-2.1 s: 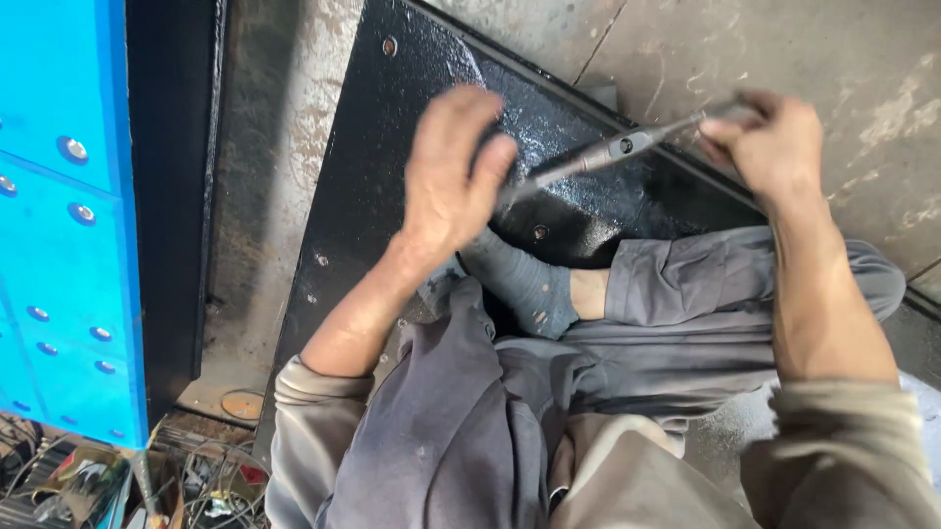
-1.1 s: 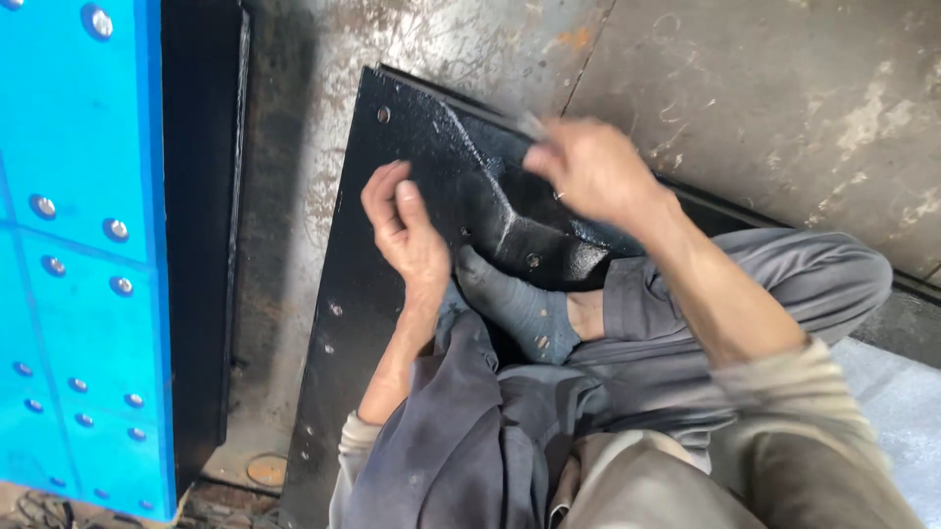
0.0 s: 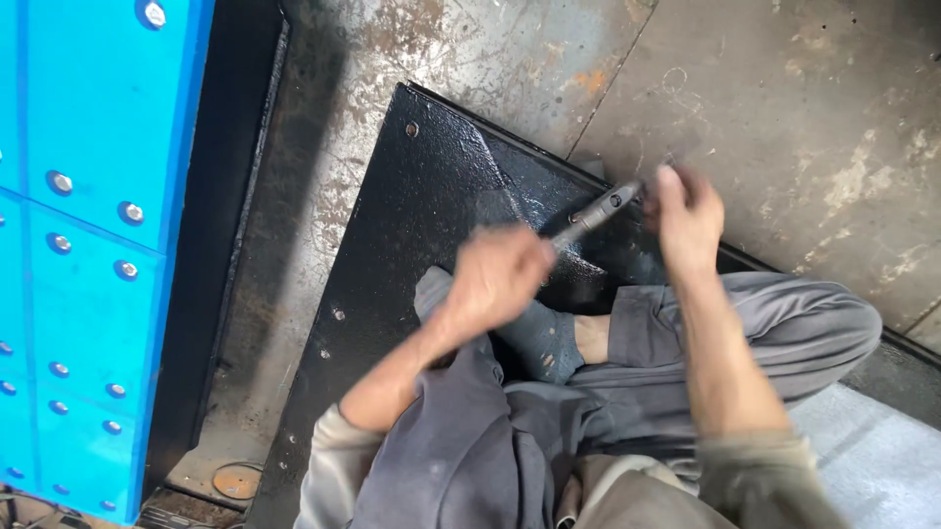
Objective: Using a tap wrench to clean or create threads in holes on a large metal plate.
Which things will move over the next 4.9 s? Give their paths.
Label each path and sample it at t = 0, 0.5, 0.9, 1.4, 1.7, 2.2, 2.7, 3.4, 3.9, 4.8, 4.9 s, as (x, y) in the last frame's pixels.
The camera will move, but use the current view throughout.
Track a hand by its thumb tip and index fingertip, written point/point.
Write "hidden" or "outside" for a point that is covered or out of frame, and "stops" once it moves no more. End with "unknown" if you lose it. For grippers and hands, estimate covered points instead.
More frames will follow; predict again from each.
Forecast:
steel tap wrench with tap: (613, 201) (613, 192) (603, 197) (606, 193) (603, 209) (609, 179) (660, 148) (600, 263) (650, 211) (611, 231) (605, 248)
left hand: (541, 245)/(528, 251) (541, 182)/(546, 156) (600, 288)/(587, 254) (617, 159)/(615, 138) (572, 243)/(551, 244) (608, 197)/(603, 174) (508, 179)/(504, 158) (483, 192)/(470, 151) (456, 208)/(440, 170) (345, 250)/(337, 247) (344, 253)/(338, 250)
right hand: (654, 175)/(648, 179) (577, 334)/(582, 310) (618, 162)/(633, 157) (600, 213)/(607, 175) (611, 223)/(586, 193) (630, 204)/(615, 163) (625, 175)/(640, 164) (587, 271)/(606, 261) (621, 220)/(646, 217) (586, 237)/(612, 238) (581, 249)/(608, 253)

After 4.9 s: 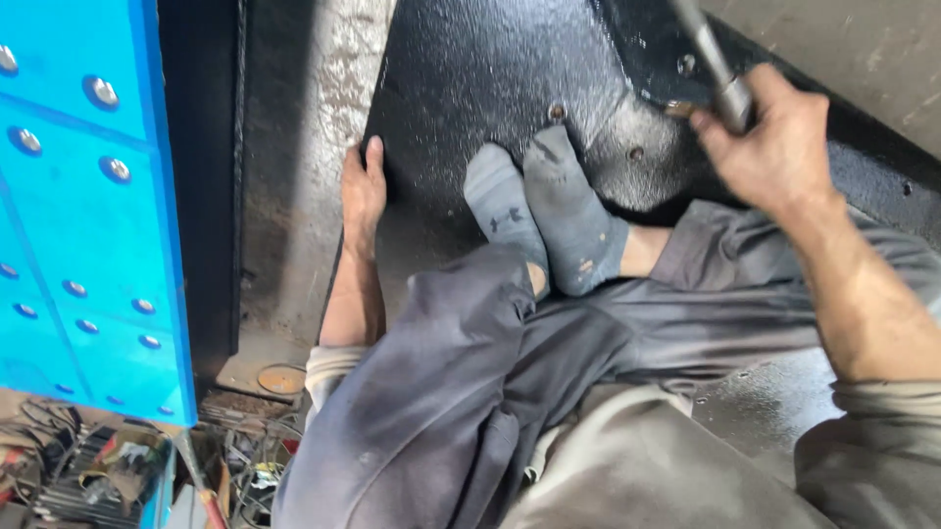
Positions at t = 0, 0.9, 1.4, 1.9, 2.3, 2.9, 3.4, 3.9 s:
steel tap wrench with tap: (738, 112) (629, 167) (640, 165) (651, 155) (646, 189) (638, 165) (616, 153) (524, 82)
left hand: (375, 142)/(363, 140) (548, 115)/(541, 99) (608, 143)/(601, 126) (574, 210)/(577, 190) (569, 204)/(571, 198) (578, 193)/(572, 190) (552, 220)/(553, 217) (453, 118)/(463, 108)
right hand: (702, 116)/(742, 120) (625, 197)/(627, 168) (629, 161)/(632, 151) (662, 150)/(658, 150) (654, 224)/(703, 173) (660, 172)/(642, 164) (798, 291)/(826, 273) (678, 324)/(728, 324)

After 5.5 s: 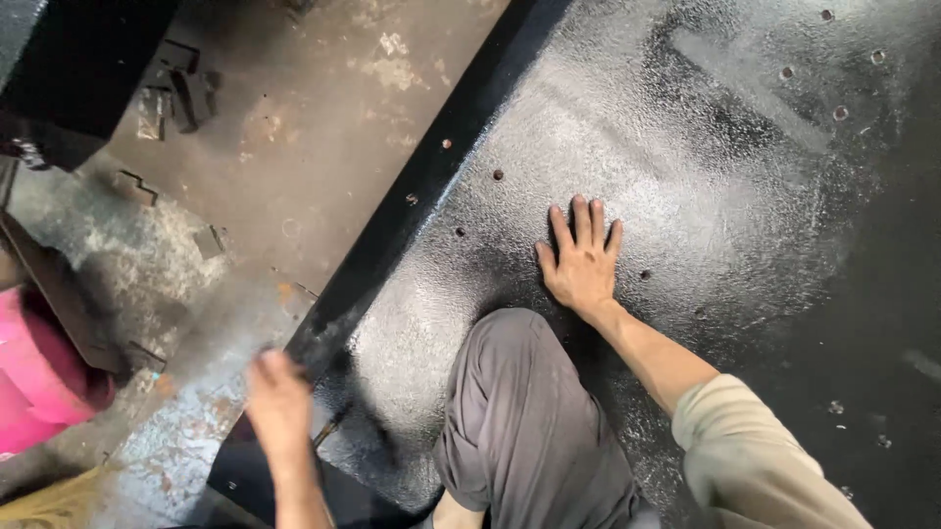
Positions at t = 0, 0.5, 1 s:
left hand: (285, 358)/(281, 358) outside/(212, 521) unknown

